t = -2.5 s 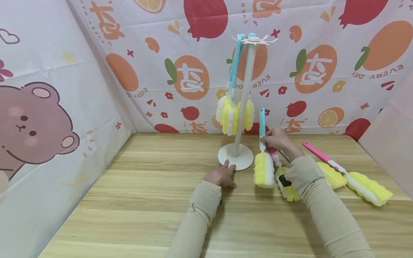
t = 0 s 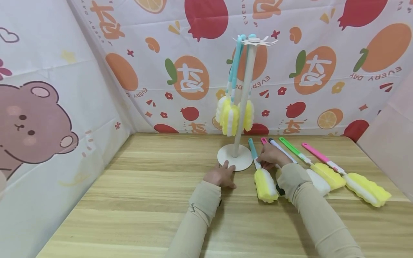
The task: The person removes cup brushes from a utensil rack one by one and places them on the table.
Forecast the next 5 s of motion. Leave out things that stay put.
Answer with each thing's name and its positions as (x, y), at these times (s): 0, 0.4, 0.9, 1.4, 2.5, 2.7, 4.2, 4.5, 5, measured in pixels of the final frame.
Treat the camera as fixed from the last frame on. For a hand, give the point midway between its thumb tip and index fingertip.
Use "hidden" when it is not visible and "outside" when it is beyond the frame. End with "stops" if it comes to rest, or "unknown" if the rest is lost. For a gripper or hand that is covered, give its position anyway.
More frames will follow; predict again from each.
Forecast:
right hand: (248, 163) (248, 162) (250, 156) (251, 142) (252, 113) (253, 112) (250, 100) (248, 97) (246, 94)

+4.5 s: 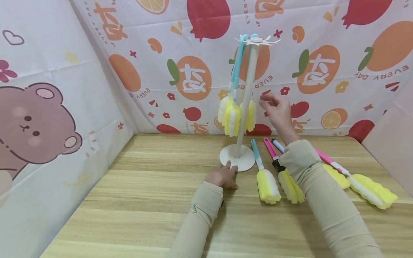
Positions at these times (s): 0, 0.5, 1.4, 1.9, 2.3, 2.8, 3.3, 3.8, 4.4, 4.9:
right hand: (250, 97) (248, 94) (241, 87) (240, 91) (240, 93) (241, 94) (242, 94) (243, 96) (245, 91) (247, 93)

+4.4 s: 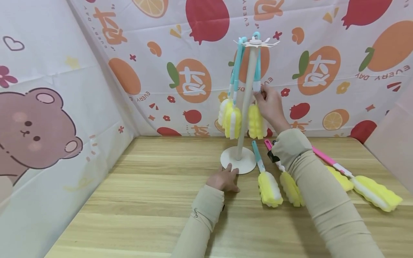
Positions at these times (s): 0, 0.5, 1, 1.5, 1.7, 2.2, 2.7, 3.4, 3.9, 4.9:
yellow sponge brush with teal handle: (256, 97) (258, 98) (260, 104) (262, 112) (263, 113) (264, 117) (265, 123) (266, 133) (266, 138) (269, 143)
right hand: (245, 93) (247, 95) (249, 102) (251, 108) (251, 109) (252, 112) (253, 119) (254, 130) (254, 135) (257, 140)

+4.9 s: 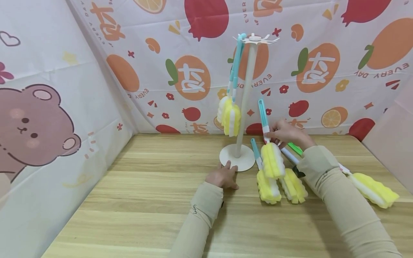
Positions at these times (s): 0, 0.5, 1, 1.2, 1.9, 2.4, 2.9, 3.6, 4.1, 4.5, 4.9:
yellow sponge brush with teal handle: (268, 141) (269, 145) (269, 149) (269, 149) (271, 153) (272, 155) (273, 157) (272, 161) stops
right hand: (256, 138) (257, 142) (257, 145) (257, 145) (259, 150) (261, 152) (262, 153) (263, 156) (264, 152) (263, 142) (261, 134)

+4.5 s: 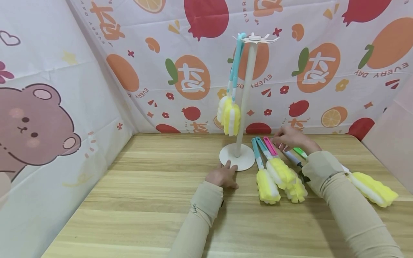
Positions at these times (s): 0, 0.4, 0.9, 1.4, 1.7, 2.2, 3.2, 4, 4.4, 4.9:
right hand: (263, 142) (261, 134) (261, 129) (260, 126) (260, 125) (260, 123) (253, 121) (245, 113) (239, 111) (235, 108)

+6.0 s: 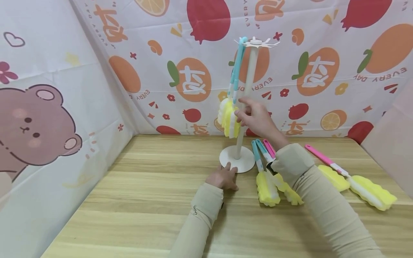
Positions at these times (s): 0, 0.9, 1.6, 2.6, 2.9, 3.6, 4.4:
right hand: (226, 105) (221, 99) stops

